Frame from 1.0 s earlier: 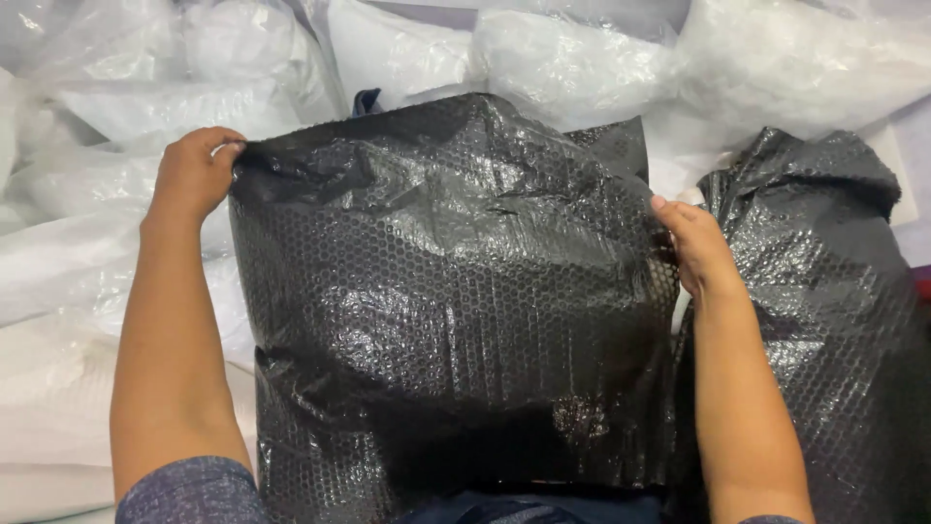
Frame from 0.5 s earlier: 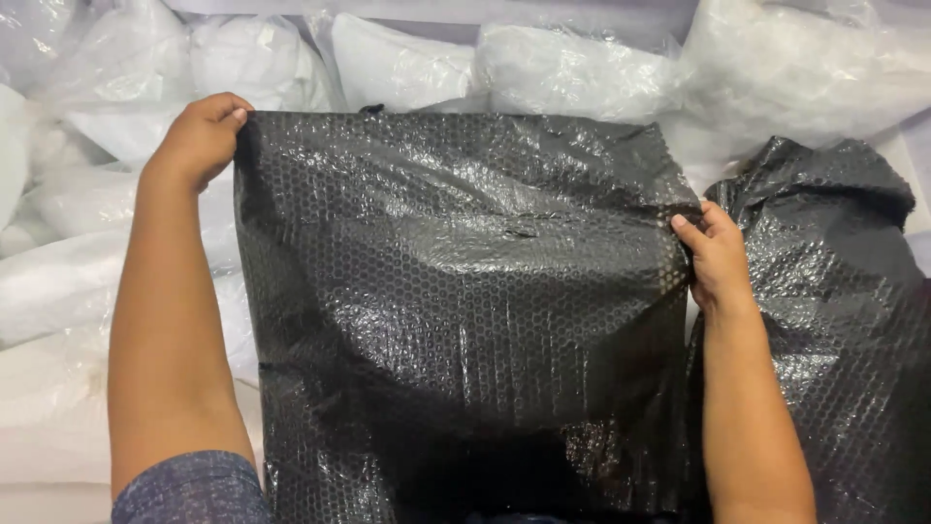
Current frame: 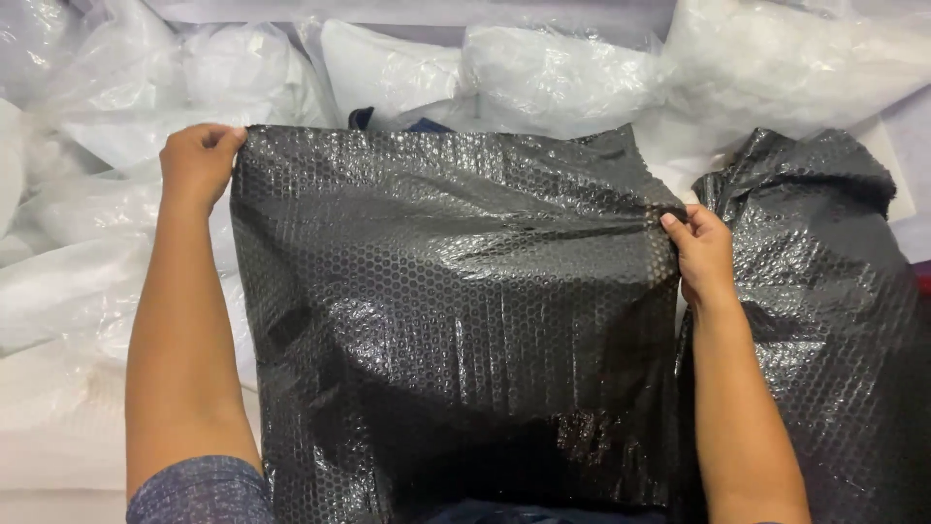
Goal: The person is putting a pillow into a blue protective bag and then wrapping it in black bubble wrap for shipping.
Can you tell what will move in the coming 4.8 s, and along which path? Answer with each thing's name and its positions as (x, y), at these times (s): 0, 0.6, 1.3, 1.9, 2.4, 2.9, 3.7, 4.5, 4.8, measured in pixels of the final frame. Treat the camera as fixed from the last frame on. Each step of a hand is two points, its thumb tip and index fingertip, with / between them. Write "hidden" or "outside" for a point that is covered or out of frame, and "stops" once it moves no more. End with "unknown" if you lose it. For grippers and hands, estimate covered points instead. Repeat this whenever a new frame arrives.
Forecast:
pillow wrapped in black bubble wrap: (463, 327) (469, 330) (469, 332) (468, 337) (468, 333) (468, 332) (462, 326) (381, 295) (398, 295)
left hand: (236, 134)/(228, 133) (228, 147)/(240, 153) (233, 148)/(242, 156) (239, 142)/(233, 126) (268, 176)/(255, 144) (335, 370)/(285, 337) (295, 337)/(250, 310) (479, 343)/(471, 302) (474, 327)/(452, 290)
right hand: (668, 222)/(665, 218) (684, 229)/(682, 224) (668, 235)/(664, 229) (658, 230)/(662, 225) (694, 241)/(684, 236) (623, 336)/(665, 302) (616, 341)/(633, 332) (582, 316)/(589, 312) (585, 315)/(583, 309)

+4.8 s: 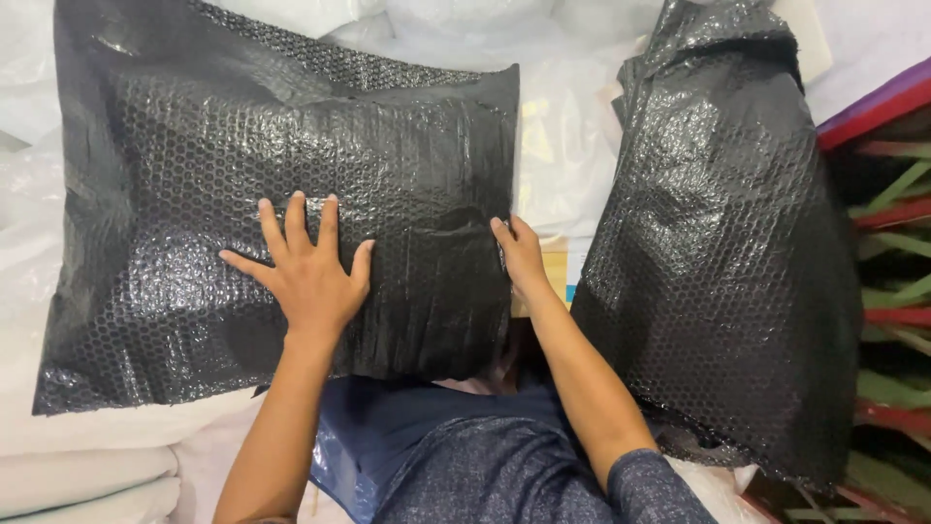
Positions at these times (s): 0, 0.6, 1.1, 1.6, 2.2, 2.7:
pillow wrapped in black bubble wrap: (288, 215) (402, 226) (417, 220) (405, 210) (400, 208) (396, 198)
folded stack of black bubble wrap sheets: (720, 240) (720, 240) (720, 240) (742, 242) (750, 248) (776, 250)
left hand: (364, 237)/(333, 201) (488, 251)/(464, 204) (516, 250)/(505, 205) (533, 270)/(534, 227) (525, 276)/(532, 239) (536, 292)/(548, 264)
right hand: (495, 220)/(497, 216) (584, 214)/(588, 213) (626, 248)/(640, 220) (618, 240)/(614, 214) (644, 236)/(685, 218) (713, 230)/(710, 218)

